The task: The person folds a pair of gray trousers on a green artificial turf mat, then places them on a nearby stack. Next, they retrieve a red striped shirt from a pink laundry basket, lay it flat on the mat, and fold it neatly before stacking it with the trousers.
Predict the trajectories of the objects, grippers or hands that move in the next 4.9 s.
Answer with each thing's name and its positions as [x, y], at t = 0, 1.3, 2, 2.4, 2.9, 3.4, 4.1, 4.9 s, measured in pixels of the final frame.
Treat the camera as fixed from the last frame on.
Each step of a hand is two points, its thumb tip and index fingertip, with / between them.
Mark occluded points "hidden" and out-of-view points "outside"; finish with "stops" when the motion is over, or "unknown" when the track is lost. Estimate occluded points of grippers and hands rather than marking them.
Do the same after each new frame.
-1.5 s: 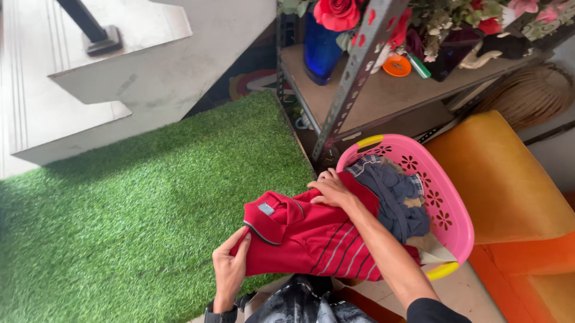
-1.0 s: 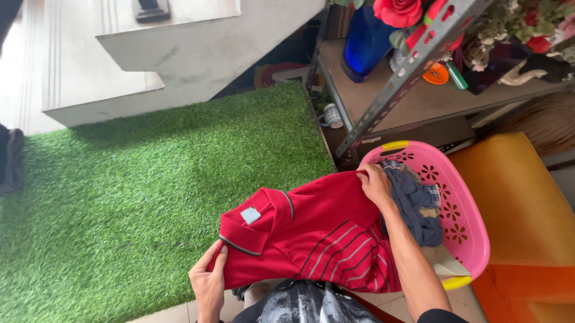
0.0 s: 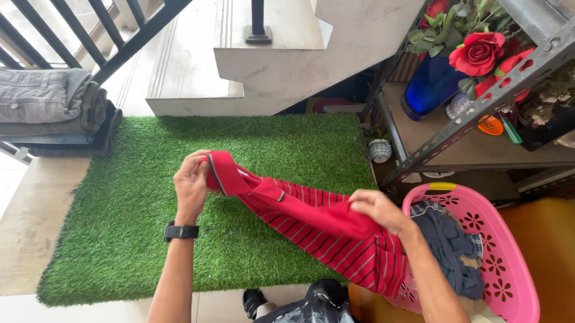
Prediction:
red striped polo shirt: [319, 226] [288, 244] [277, 254] [252, 261] [232, 272] [215, 253] [197, 248] [139, 208]
left hand: [207, 161]/[211, 157] [218, 261]/[202, 239] [208, 238]/[213, 240] [174, 248]/[177, 253] [104, 244]/[99, 249] [73, 239]/[61, 256] [78, 247]/[68, 238] outside
right hand: [352, 207]/[348, 207] [230, 218]/[231, 209] [273, 234]/[268, 218] [313, 238]/[311, 233] [323, 248]/[329, 240] [336, 236]/[339, 228] [334, 222]/[334, 216] [323, 194]/[326, 179]

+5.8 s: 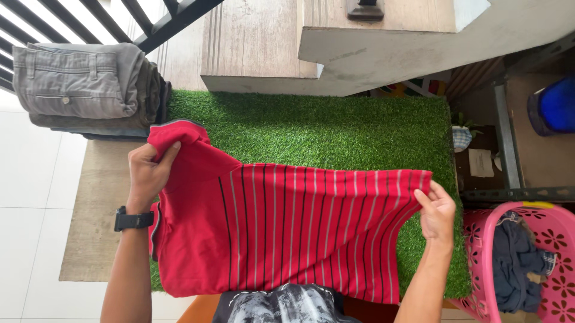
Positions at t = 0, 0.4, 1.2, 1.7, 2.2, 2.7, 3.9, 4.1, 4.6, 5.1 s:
red striped polo shirt: [283, 226] [283, 219] [294, 210] [300, 205] [297, 205] [300, 203] [286, 197] [286, 196] [289, 205] [291, 200]
left hand: [179, 143]/[177, 140] [191, 131]/[190, 126] [227, 107]/[227, 108] [245, 93]/[244, 84] [226, 113]/[216, 103] [230, 110]/[218, 103] [233, 95]/[230, 88] [239, 111]/[232, 97] [264, 132]/[250, 119] [232, 104]/[227, 99]
right hand: [418, 194]/[422, 180] [412, 175]/[416, 173] [405, 150]/[406, 146] [399, 148]/[400, 147] [398, 146]/[401, 145] [402, 143]/[403, 141] [264, 106]/[270, 102] [285, 109]/[288, 102] [395, 141]/[412, 140] [398, 145]/[402, 145]

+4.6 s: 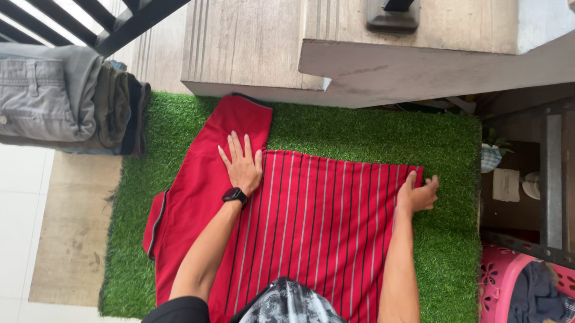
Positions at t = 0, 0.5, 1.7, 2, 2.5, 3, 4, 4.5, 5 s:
left hand: [259, 152]/[244, 135] [226, 111]/[221, 105] [267, 105]/[261, 107] [274, 112]/[268, 111] [243, 150]/[233, 136] [242, 94]/[232, 97] [221, 95]/[228, 94] [239, 177]/[226, 162] [195, 221]/[178, 202]
right hand: [413, 172]/[434, 173] [416, 175]/[421, 175] [393, 164]/[405, 164] [396, 165]/[413, 164] [399, 175]/[423, 169] [354, 190]/[373, 179] [356, 189]/[371, 180] [354, 189]/[370, 178] [344, 207]/[365, 188]

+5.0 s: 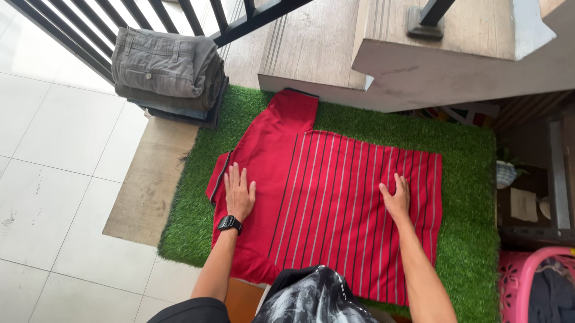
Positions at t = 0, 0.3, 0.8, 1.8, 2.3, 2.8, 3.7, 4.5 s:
red striped polo shirt: [323, 205] [323, 205] [325, 202] [327, 205] [332, 210] [336, 209] [331, 212] [333, 213]
left hand: [254, 182]/[242, 166] [245, 200]/[232, 183] [235, 236]/[215, 230] [240, 264]/[234, 265] [227, 268]/[225, 268] [253, 287]/[250, 283] [246, 319]/[244, 308] outside/[251, 311]
right hand: [379, 183]/[397, 169] [368, 222]/[385, 206] [430, 275]/[449, 278] [437, 293]/[443, 291] [447, 298]/[450, 296] [442, 309]/[444, 307] [442, 296]/[440, 303] [433, 297]/[432, 303]

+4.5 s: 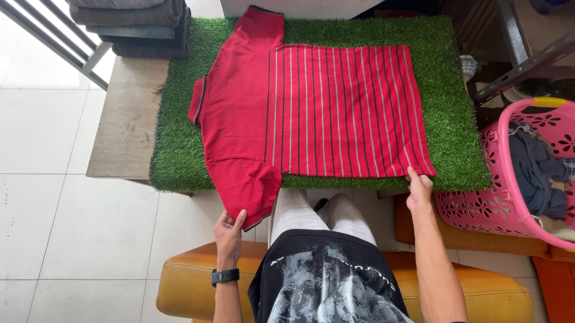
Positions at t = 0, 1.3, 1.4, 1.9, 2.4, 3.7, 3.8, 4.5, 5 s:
red striped polo shirt: [305, 112] [307, 107] [306, 107] [305, 107] [303, 109] [308, 83] [307, 82] [306, 85] [307, 91]
left hand: [243, 212]/[240, 204] [246, 198]/[242, 189] [246, 198]/[243, 189] [239, 188]/[236, 180] [227, 171]/[225, 164] [220, 102]/[221, 101] [220, 97]/[221, 97] [227, 79]/[228, 78] [235, 80]/[236, 80]
right hand: [410, 164]/[410, 171] [406, 167]/[408, 174] [405, 168]/[407, 176] [405, 167]/[406, 171] [409, 164]/[407, 167] [425, 116]/[422, 121] [423, 114]/[421, 118] [412, 106]/[410, 111] [406, 107]/[403, 112]

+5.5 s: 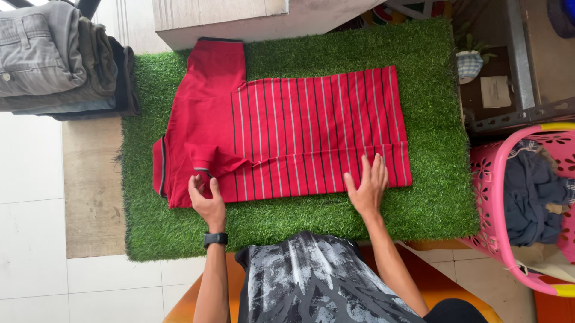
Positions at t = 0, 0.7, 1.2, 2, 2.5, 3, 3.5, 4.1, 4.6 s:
red striped polo shirt: [283, 136] [283, 136] [283, 136] [279, 132] [280, 131] [275, 134] [269, 140] [266, 139] [265, 143]
left hand: [214, 180]/[193, 175] [209, 196]/[185, 187] [197, 195]/[185, 190] [202, 142]/[193, 135] [207, 147]/[190, 133] [203, 137]/[187, 132] [192, 174]/[174, 159] [196, 185]/[185, 158] [200, 182]/[177, 155]
right hand: [349, 174]/[367, 156] [366, 177]/[387, 159] [305, 169]/[307, 163] [241, 158]/[244, 160] [234, 156]/[234, 156] [237, 155]/[229, 154] [232, 172]/[234, 160] [233, 173]/[237, 158] [231, 178]/[238, 159]

